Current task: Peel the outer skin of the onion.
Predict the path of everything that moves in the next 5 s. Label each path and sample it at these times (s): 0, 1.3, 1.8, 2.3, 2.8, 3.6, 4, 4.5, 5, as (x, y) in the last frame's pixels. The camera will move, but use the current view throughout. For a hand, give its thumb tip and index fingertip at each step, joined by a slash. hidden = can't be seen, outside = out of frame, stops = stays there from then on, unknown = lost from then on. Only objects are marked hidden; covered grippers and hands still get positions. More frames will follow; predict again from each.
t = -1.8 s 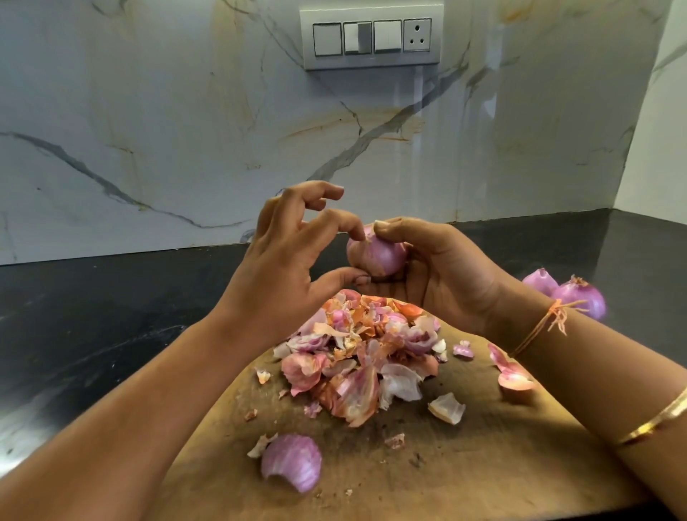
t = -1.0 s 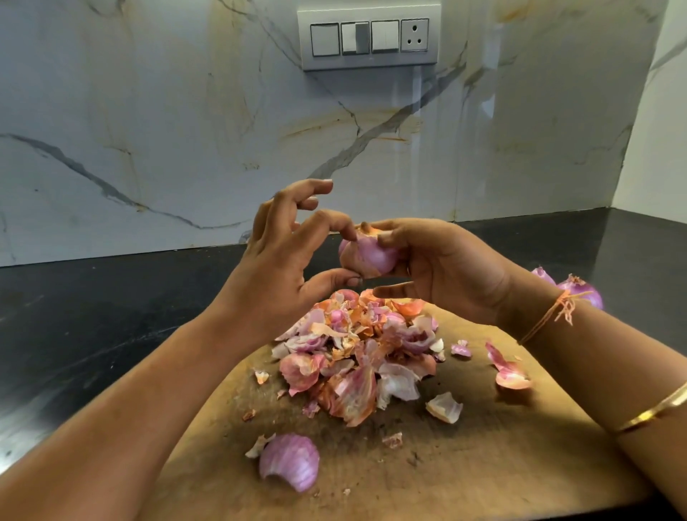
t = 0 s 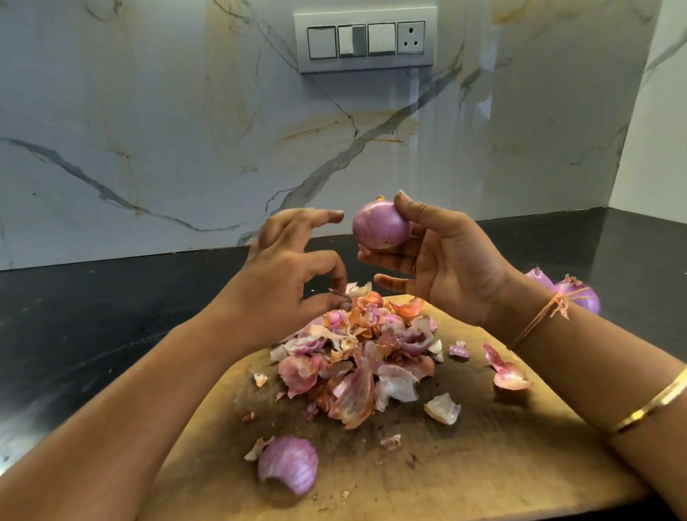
small purple onion with orange tip: (381, 226) (371, 248) (368, 257) (363, 259) (363, 258) (361, 257) (359, 263) (357, 268) (360, 262)
left hand: (353, 306)/(343, 294) (348, 292)/(352, 257) (324, 256)/(323, 256) (328, 242)/(318, 250) (339, 254)/(344, 241) (334, 241)/(344, 231) (352, 254)/(346, 245) (336, 244)/(343, 240) (344, 245)/(348, 238)
right hand: (397, 204)/(369, 224) (391, 243)/(361, 244) (379, 249)/(349, 242) (355, 262)/(358, 229) (344, 270)/(340, 241) (363, 265)/(345, 239) (355, 273)/(345, 249) (360, 263)/(332, 257) (355, 263)/(351, 244)

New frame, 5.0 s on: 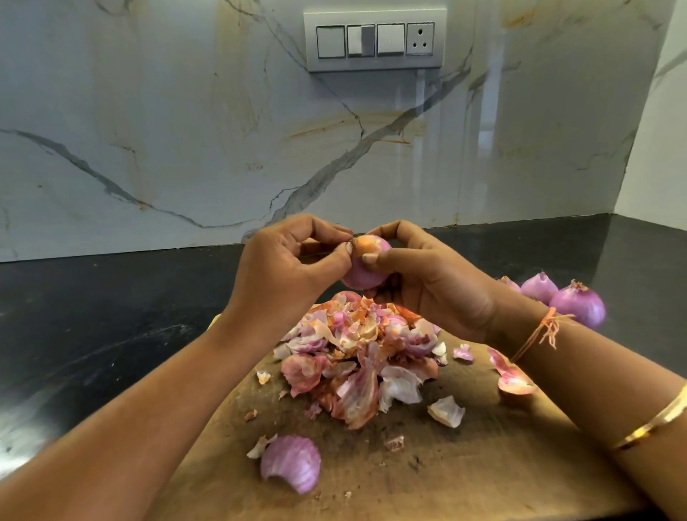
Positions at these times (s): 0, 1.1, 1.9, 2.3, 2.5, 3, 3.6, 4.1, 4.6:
small purple onion with orange tip: (366, 262) (367, 257) (384, 269) (382, 260) (384, 260) (375, 264) (383, 262) (379, 264) (368, 266)
left hand: (351, 244)/(355, 237) (345, 244)/(352, 241) (356, 252)/(364, 249) (350, 238)/(357, 231) (370, 248)/(369, 234) (355, 244)/(361, 241) (338, 251)/(354, 243) (367, 258)/(362, 248) (338, 250)/(345, 250)
right hand: (361, 263)/(357, 243) (353, 262)/(363, 232) (390, 256)/(375, 262) (396, 250)/(377, 255) (397, 251)/(375, 253) (386, 254)/(359, 254) (396, 246)/(368, 250) (388, 254)/(366, 245) (371, 257)/(358, 242)

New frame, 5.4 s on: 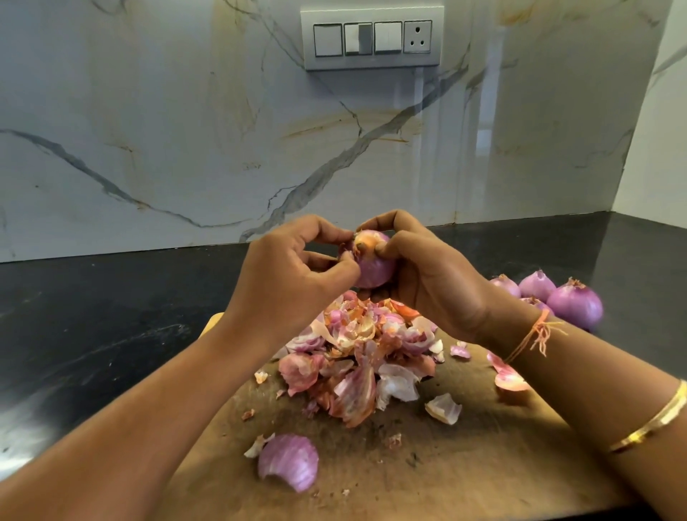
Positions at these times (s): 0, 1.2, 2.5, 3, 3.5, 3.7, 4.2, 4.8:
small purple onion with orange tip: (371, 259) (366, 253) (354, 253) (364, 244) (355, 252) (354, 252) (355, 244) (361, 240)
left hand: (354, 254)/(360, 238) (323, 235)/(331, 240) (322, 241)/(339, 242) (352, 246)/(353, 253) (339, 249)/(343, 246) (330, 247)/(339, 247) (315, 232)/(328, 249) (344, 240)/(349, 233)
right hand: (379, 252)/(356, 238) (381, 242)/(349, 232) (368, 255)/(343, 231) (370, 254)/(356, 230) (354, 267)/(344, 240) (358, 267)/(344, 240) (376, 255)/(352, 242) (377, 248)/(359, 237)

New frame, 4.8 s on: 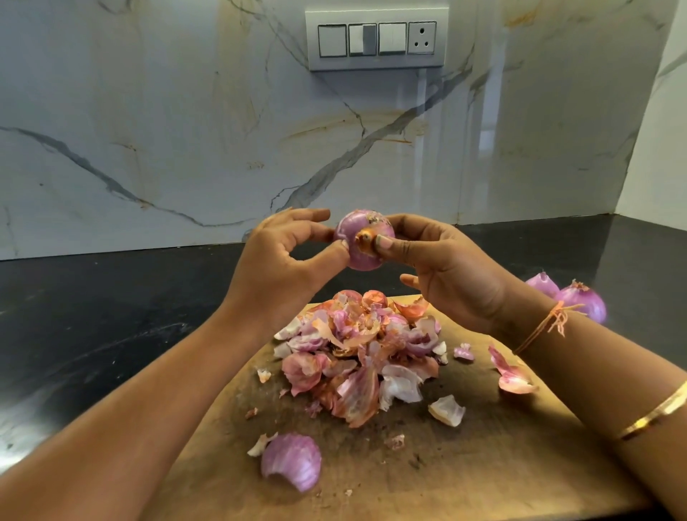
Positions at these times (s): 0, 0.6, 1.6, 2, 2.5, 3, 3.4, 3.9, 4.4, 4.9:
small purple onion with orange tip: (365, 241) (359, 240) (361, 244) (359, 247) (359, 251) (364, 257) (367, 263) (370, 270) (371, 272) (384, 263)
left hand: (349, 241)/(353, 233) (343, 245)/(359, 232) (338, 250)/(347, 239) (335, 253)/(339, 259) (326, 248)/(331, 244) (351, 253)/(356, 232) (342, 248)/(350, 244) (355, 266)/(352, 270) (340, 255)/(334, 284) (366, 248)/(365, 215)
right hand: (381, 249)/(363, 238) (373, 255)/(357, 228) (369, 261)/(360, 227) (366, 263)/(356, 230) (370, 257)/(352, 240) (376, 254)/(351, 248) (376, 252)/(348, 257) (373, 248)/(348, 259) (368, 248)/(341, 261) (381, 225)/(347, 246)

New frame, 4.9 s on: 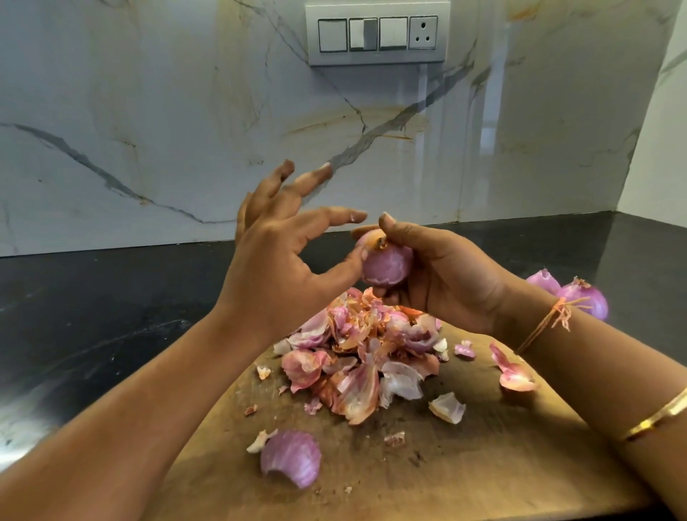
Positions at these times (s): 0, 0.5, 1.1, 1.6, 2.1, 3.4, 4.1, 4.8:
small purple onion with orange tip: (384, 259) (383, 267) (380, 269) (375, 260) (382, 247) (372, 255) (371, 249) (366, 250)
left hand: (366, 244)/(365, 211) (372, 252)/(380, 241) (367, 242)/(377, 233) (341, 228)/(349, 224) (356, 239)/(358, 234) (355, 248)/(361, 235) (348, 234)/(354, 222) (337, 238)/(333, 236)
right hand: (381, 220)/(347, 242) (386, 243)/(344, 247) (381, 244)/(356, 256) (388, 245)/(356, 241) (395, 240)/(367, 225) (376, 244)/(355, 231) (368, 235)/(361, 220) (352, 251)/(357, 219)

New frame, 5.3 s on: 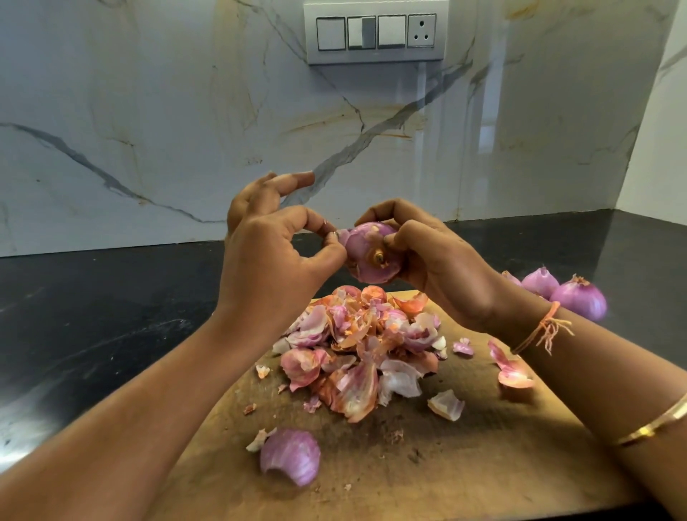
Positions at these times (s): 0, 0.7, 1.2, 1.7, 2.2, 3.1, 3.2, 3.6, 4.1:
small purple onion with orange tip: (374, 252) (383, 246) (381, 245) (376, 244) (374, 245) (391, 235) (388, 238) (383, 255) (382, 254)
left hand: (337, 233)/(335, 232) (346, 243)/(328, 257) (365, 240)/(352, 233) (342, 235)/(339, 235) (347, 236)/(340, 241) (363, 247)/(362, 225) (381, 264)/(369, 229) (381, 279)/(368, 241) (379, 277)/(357, 247)
right hand: (384, 237)/(355, 230) (392, 221)/(363, 225) (382, 232)/(370, 224) (378, 231)/(366, 223) (377, 233)/(366, 222) (398, 203)/(369, 221) (394, 203)/(373, 224) (382, 214)/(359, 245) (384, 224)/(362, 249)

